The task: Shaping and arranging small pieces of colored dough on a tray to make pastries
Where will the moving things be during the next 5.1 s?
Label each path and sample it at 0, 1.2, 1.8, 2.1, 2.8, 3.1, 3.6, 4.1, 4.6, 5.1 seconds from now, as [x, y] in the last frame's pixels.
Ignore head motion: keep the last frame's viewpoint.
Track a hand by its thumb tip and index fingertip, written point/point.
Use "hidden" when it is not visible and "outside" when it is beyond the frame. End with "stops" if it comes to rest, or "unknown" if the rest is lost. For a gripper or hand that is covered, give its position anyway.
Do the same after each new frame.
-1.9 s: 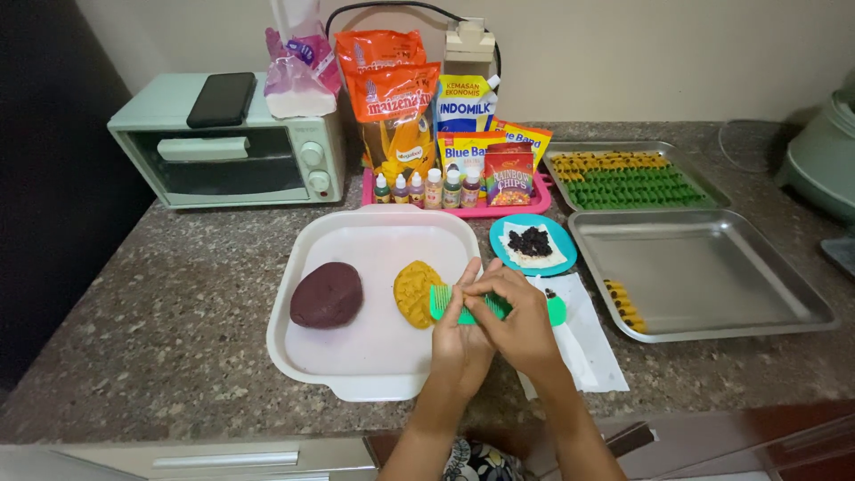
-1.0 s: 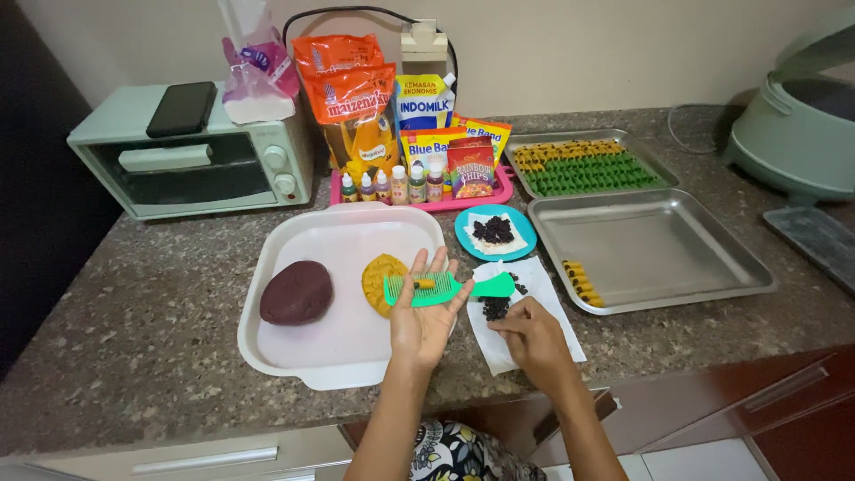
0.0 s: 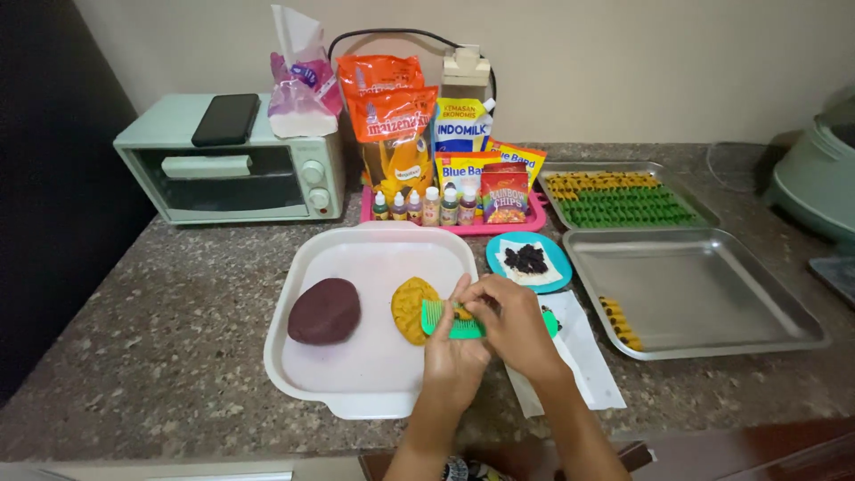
green plastic comb: [486, 321] [494, 312] [570, 270] [559, 252] [554, 250] [551, 249] [547, 248] [434, 267] [378, 281] [378, 286]
small yellow dough piece: [464, 311] [470, 303] [612, 264] [633, 268] [607, 288] stops
left hand: [448, 301]/[466, 277] [451, 288]/[471, 268] [528, 245]/[548, 232] [519, 233]/[534, 217] [516, 234]/[532, 215] [511, 231]/[527, 212] [500, 234]/[516, 213] [384, 258]/[403, 231] [326, 275]/[349, 250] [326, 279]/[349, 252]
right hand: [467, 300]/[461, 304] [470, 314]/[465, 294] [611, 272]/[614, 257] [636, 274]/[640, 266] [615, 288]/[606, 284] [616, 287]/[605, 285] [636, 279]/[618, 273] [516, 314]/[509, 307] [411, 323]/[417, 291] [405, 337]/[410, 301]

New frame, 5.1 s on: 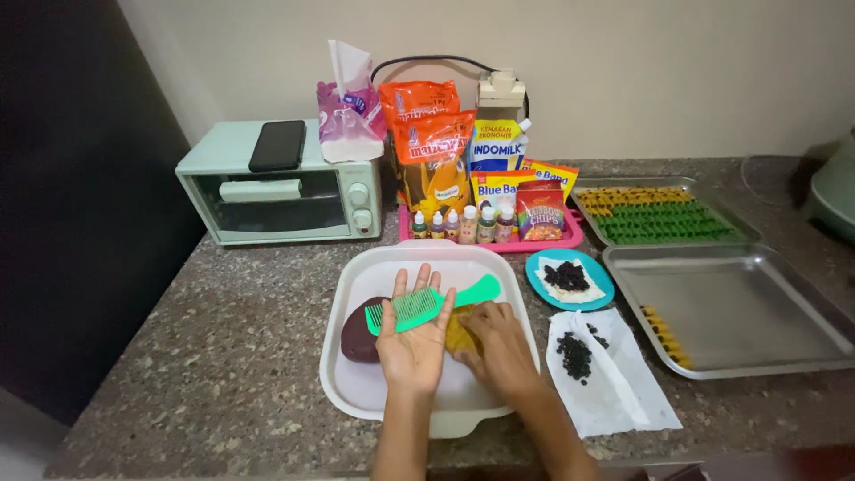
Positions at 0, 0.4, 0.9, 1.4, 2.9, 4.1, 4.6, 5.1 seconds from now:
green plastic comb: [433, 305] [434, 304] [439, 312] [438, 313] [444, 321] stops
small yellow dough piece: hidden hidden hidden [484, 364] [424, 355] stops
left hand: [385, 298]/[402, 270] [385, 299]/[403, 271] [391, 307]/[408, 282] [389, 308]/[407, 284] [397, 314]/[413, 287] stops
right hand: [455, 355]/[459, 318] [461, 351]/[469, 346] [468, 354]/[469, 357] [487, 366]/[490, 359] [490, 334]/[491, 330] [489, 358]/[491, 361] [504, 358]/[495, 355] [488, 360]/[495, 363]

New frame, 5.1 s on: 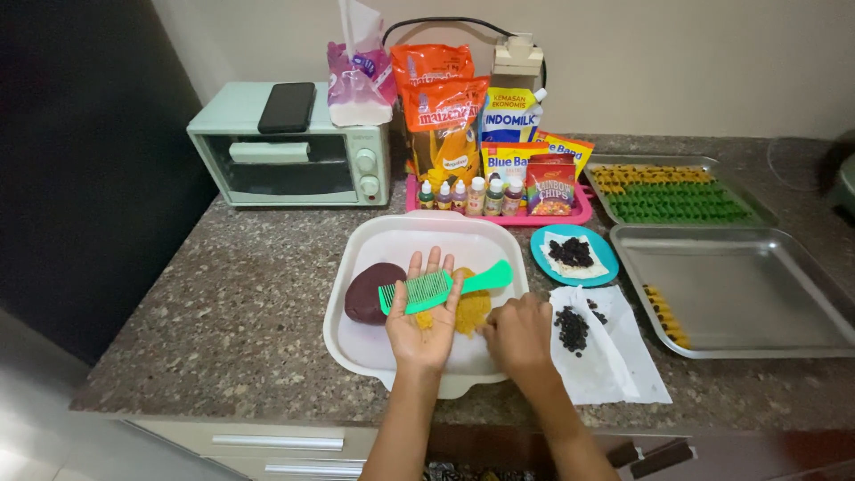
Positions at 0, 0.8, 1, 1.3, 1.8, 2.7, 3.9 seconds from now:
green plastic comb: [445, 287] [445, 291] [445, 292] [451, 291] [456, 293] [463, 295] [465, 297]
left hand: [399, 281]/[417, 256] [399, 282]/[417, 257] [399, 283]/[417, 258] [401, 280]/[421, 254] [410, 277]/[433, 252] [413, 278]/[440, 257] [419, 276]/[446, 260]
right hand: [486, 328]/[493, 332] [489, 326]/[485, 324] [489, 322]/[487, 322] [474, 317]/[471, 307] [433, 329]/[427, 319] [433, 330]/[426, 328] [438, 324]/[431, 319]

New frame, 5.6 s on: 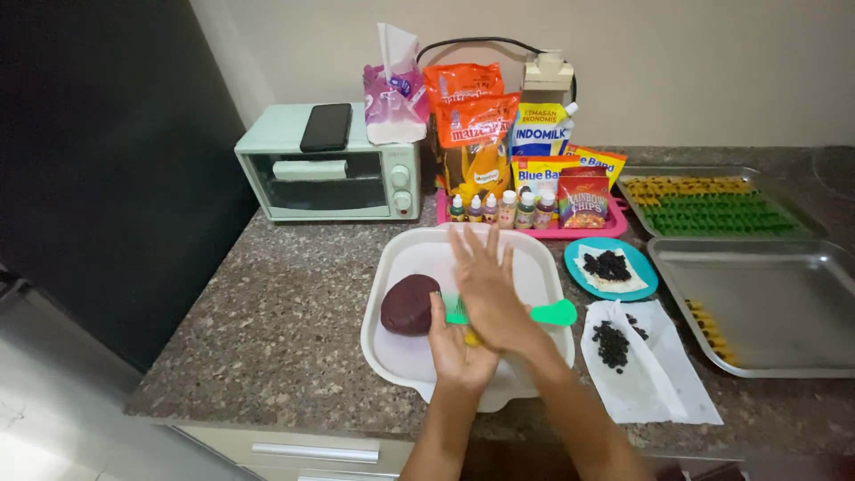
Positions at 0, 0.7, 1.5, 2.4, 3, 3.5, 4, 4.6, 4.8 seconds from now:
left hand: [426, 280]/[473, 259] [432, 276]/[469, 258] [435, 290]/[475, 268] [440, 288]/[482, 264] [439, 289]/[483, 267] [441, 286]/[487, 266] [443, 286]/[479, 264] [438, 288]/[484, 271] [437, 279]/[469, 255]
right hand: [459, 270]/[452, 226] [440, 295]/[439, 249] [470, 343]/[456, 337] [488, 335]/[482, 324] [467, 344]/[464, 342] [478, 297]/[459, 285] [442, 286]/[436, 241] [466, 260]/[457, 219] [443, 278]/[443, 237]

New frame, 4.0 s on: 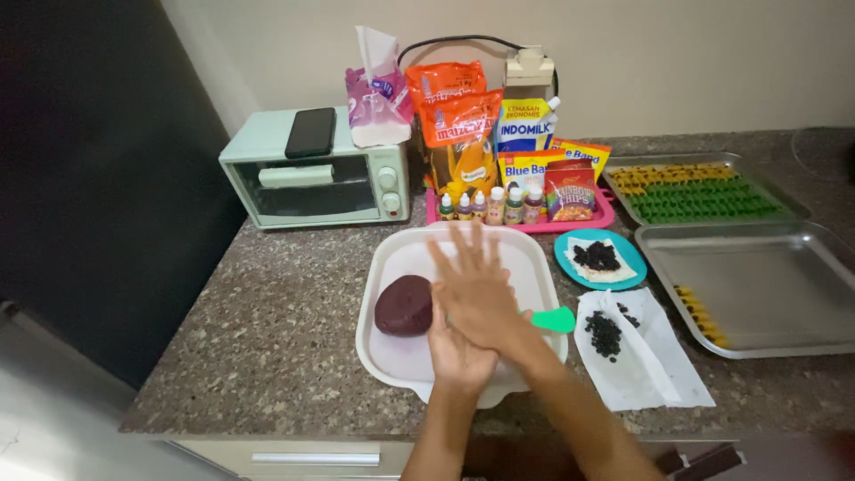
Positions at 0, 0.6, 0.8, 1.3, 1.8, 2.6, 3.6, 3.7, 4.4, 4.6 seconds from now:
green plastic comb: [508, 315] [505, 309] [499, 306] [502, 312] [488, 305] [495, 309] [507, 309] stops
small yellow dough piece: [472, 337] [472, 337] [472, 338] [470, 341] hidden hidden [473, 299] [475, 302] hidden hidden
left hand: [433, 287]/[468, 262] [429, 289]/[473, 269] [427, 280]/[458, 254] [425, 288]/[464, 265] [418, 288]/[463, 268] [438, 286]/[473, 269] [457, 291]/[477, 266] [455, 290]/[480, 266] [448, 283]/[488, 270] [458, 289]/[490, 268]
right hand: [433, 286]/[424, 242] [455, 260]/[444, 219] [434, 278]/[432, 237] [437, 268]/[437, 228] [457, 291]/[476, 252] [449, 285]/[456, 247] [471, 300]/[470, 282] [471, 304]/[467, 288] [467, 258]/[469, 249] [478, 238]/[480, 227]

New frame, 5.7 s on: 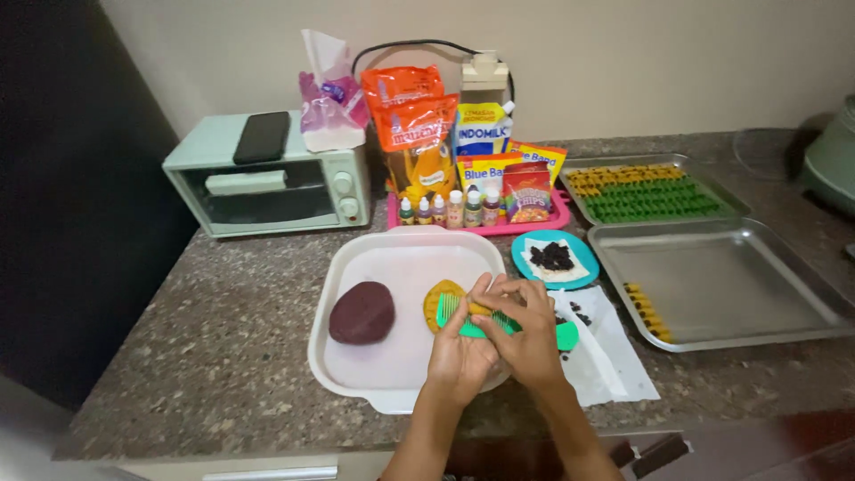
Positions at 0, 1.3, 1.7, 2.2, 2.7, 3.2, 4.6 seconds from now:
green plastic comb: [506, 323] [549, 297] [553, 296] [560, 306] [562, 304] [555, 305] [553, 301]
small yellow dough piece: [478, 309] [520, 289] [525, 289] [529, 292] [536, 291] [534, 293] [527, 294]
left hand: [463, 296]/[487, 275] [504, 279]/[519, 258] [507, 279]/[524, 258] [515, 282]/[537, 262] [519, 282]/[541, 262] [519, 282]/[536, 261] [513, 283]/[529, 263]
right hand: [474, 317]/[477, 292] [575, 358]/[576, 358] [574, 360]/[572, 359] [538, 295]/[538, 291] [535, 291]/[532, 289] [562, 301]/[556, 291] [594, 356]/[580, 349]

